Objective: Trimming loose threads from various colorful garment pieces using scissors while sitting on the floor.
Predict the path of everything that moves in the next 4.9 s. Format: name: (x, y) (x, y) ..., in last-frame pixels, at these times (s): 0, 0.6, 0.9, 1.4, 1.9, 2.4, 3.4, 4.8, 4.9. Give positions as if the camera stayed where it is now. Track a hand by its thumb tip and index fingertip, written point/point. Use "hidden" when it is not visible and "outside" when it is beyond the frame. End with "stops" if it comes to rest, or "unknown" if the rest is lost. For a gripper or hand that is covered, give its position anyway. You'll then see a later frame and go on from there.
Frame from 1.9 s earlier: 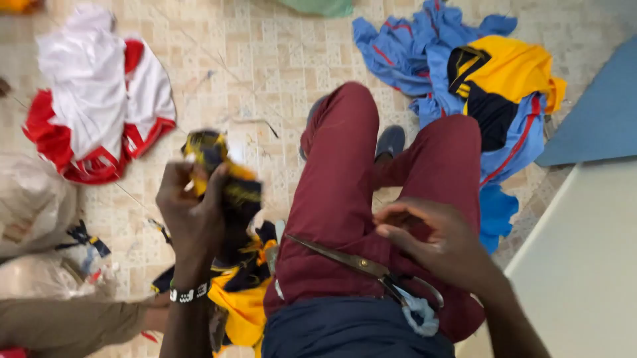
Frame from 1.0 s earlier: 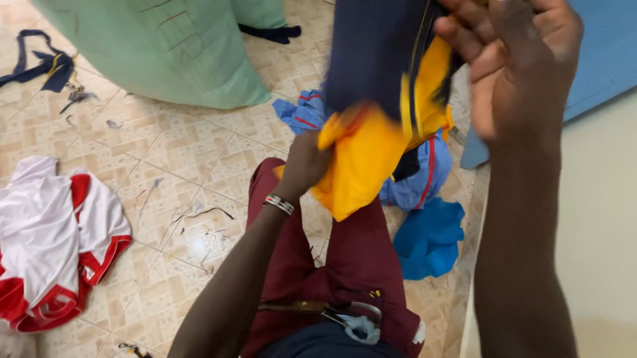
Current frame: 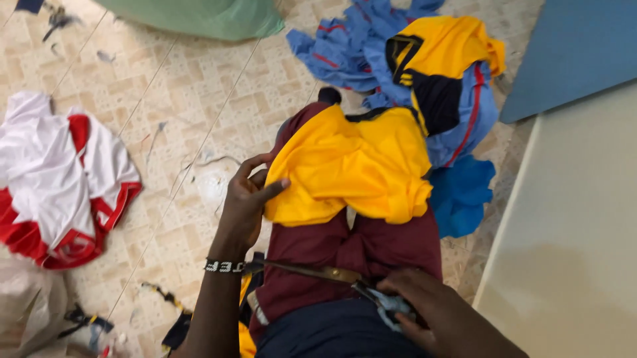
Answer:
yellow and navy jersey: (348, 167) (350, 181) (382, 163) (360, 175) (360, 191) (352, 186) (362, 185) (362, 185) (363, 179)
large scissors with blue-wrapped handle: (346, 276) (413, 278) (361, 151) (444, 122) (382, 216) (367, 275) (364, 246) (342, 195) (325, 188)
left hand: (284, 187)/(274, 159) (299, 211)/(284, 164) (338, 201)/(319, 152) (285, 173)/(287, 156) (281, 213)/(284, 192) (296, 217)/(297, 210) (231, 177)/(221, 189) (221, 172)/(209, 171) (294, 197)/(282, 186)
right hand: (402, 322)/(382, 287) (428, 350)/(426, 299) (339, 204)/(358, 180) (402, 188)/(421, 174) (381, 286)/(393, 261) (431, 328)/(406, 340) (406, 306)/(397, 305) (346, 266)/(366, 254) (335, 253)/(353, 247)

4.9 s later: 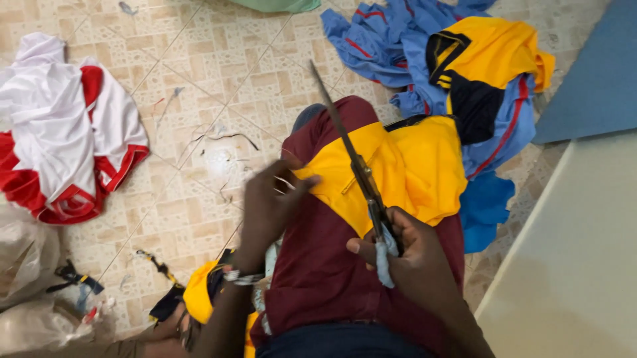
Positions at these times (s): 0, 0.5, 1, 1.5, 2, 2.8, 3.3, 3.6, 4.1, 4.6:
yellow and navy jersey: (393, 174) (385, 177) (389, 174) (375, 194) (385, 183) (412, 146) (443, 96) (440, 77) (436, 116) (407, 151)
large scissors with blue-wrapped handle: (364, 179) (357, 164) (321, 156) (435, 97) (518, 187) (501, 100) (636, 140) (616, 159) (590, 70) (633, 191)
left hand: (316, 183)/(303, 170) (260, 174)/(265, 172) (267, 186)/(239, 169) (318, 170)/(321, 155) (330, 144)/(312, 143) (439, 130)/(401, 121) (323, 29)/(314, 31) (436, 12)/outside (377, 87)/(393, 65) (275, 80)/(272, 80)
right hand: (356, 248)/(374, 243) (350, 229)/(369, 223) (314, 212)/(334, 190) (390, 169)/(418, 151) (441, 226)/(468, 218) (415, 151)/(450, 159) (569, 150)/(595, 118) (555, 143)/(596, 151) (521, 82)/(550, 84) (551, 206)/(579, 203)

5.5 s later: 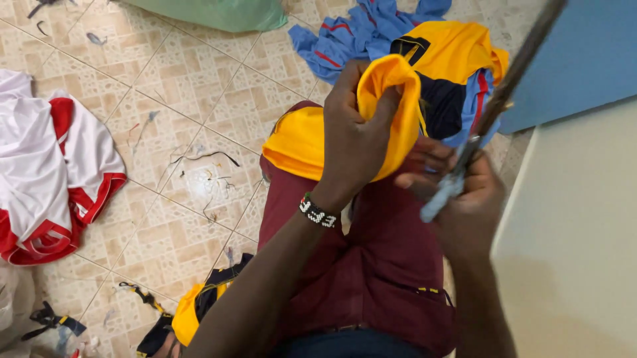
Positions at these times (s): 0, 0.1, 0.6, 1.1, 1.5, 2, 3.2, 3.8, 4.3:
yellow and navy jersey: (383, 119) (385, 129) (397, 130) (448, 187) (338, 207) (347, 199) (337, 199) (344, 196) (343, 196)
large scissors with blue-wrapped handle: (490, 114) (459, 117) (544, 60) (449, 109) (386, 140) (364, 238) (363, 241) (350, 242) (350, 245)
left hand: (400, 98)/(393, 85) (406, 106)/(396, 84) (331, 108)/(348, 93) (346, 187)/(358, 187) (275, 209)/(270, 204) (308, 190)/(310, 186) (290, 165)/(296, 167) (283, 173)/(294, 183) (293, 175)/(293, 171)
right hand: (405, 182)/(438, 154) (394, 176)/(422, 159) (478, 105)/(507, 101) unknown

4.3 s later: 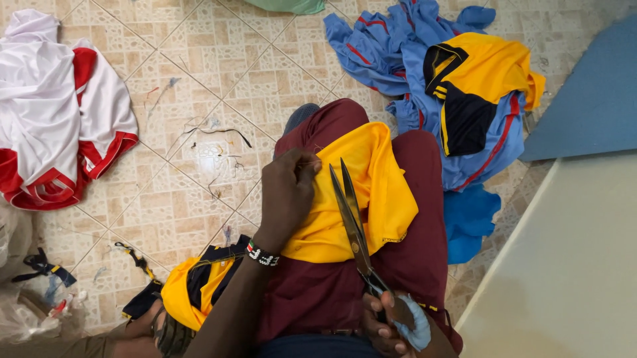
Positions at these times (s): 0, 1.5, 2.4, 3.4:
yellow and navy jersey: (360, 197) (357, 194) (351, 193) (339, 196)
large scissors with blue-wrapped handle: (358, 247) (350, 247) (348, 253) (390, 211)
left hand: (316, 167)/(316, 162) (306, 166)/(311, 168) (295, 165)/(298, 164) (236, 175)/(231, 154)
right hand: (390, 295)/(380, 304) (388, 296)/(382, 305) (397, 300)/(385, 314) (397, 240)/(390, 244)

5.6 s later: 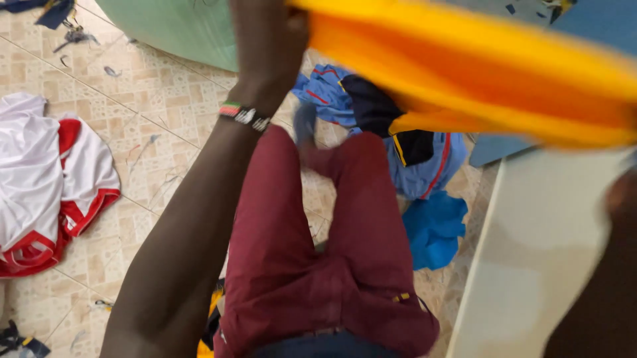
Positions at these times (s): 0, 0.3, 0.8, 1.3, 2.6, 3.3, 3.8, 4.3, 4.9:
yellow and navy jersey: (468, 70) (320, 188) (326, 207) (327, 203) (330, 213) (328, 213) (325, 210) stops
large scissors with blue-wrapped handle: hidden (407, 245) (351, 255) (315, 247) (316, 269) (318, 272) (300, 257) (294, 257) (325, 268)
left hand: (285, 23)/outside (229, 140)/(231, 139) (250, 150)/(250, 148) (280, 197)/(275, 177) (267, 194)/(265, 190) (267, 193)/(265, 188) (266, 192)/(263, 189) (266, 198)/(266, 191) (268, 181)/(273, 170)
right hand: (572, 212)/(598, 135) (373, 282)/(391, 262) (336, 295)/(341, 288) (337, 270)/(325, 289) (353, 291)/(341, 315) (354, 297)/(342, 320) (334, 282)/(319, 304) (322, 283)/(307, 307) (362, 299)/(347, 321)

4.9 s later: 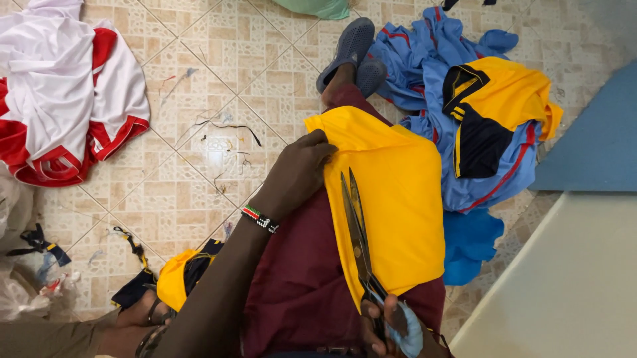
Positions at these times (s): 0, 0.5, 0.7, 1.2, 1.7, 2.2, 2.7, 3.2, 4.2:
large scissors with blue-wrapped handle: (361, 257) (361, 256) (363, 257) (355, 235) (353, 228) (355, 224) (375, 236) (371, 242) (389, 224)
left hand: (327, 161)/(334, 149) (322, 150)/(326, 149) (322, 151)/(326, 152) (318, 149)/(324, 154) (314, 147)/(319, 149) (292, 146)/(299, 147) (336, 163)/(335, 148) (328, 152)/(329, 150) (275, 170)/(258, 149)
right hand: (395, 296)/(378, 314) (396, 295)/(380, 313) (398, 295)/(381, 314) (398, 267)/(377, 289) (392, 256)/(374, 279) (386, 253)/(373, 273) (412, 279)/(389, 292) (405, 274)/(388, 293) (378, 259)/(383, 266)

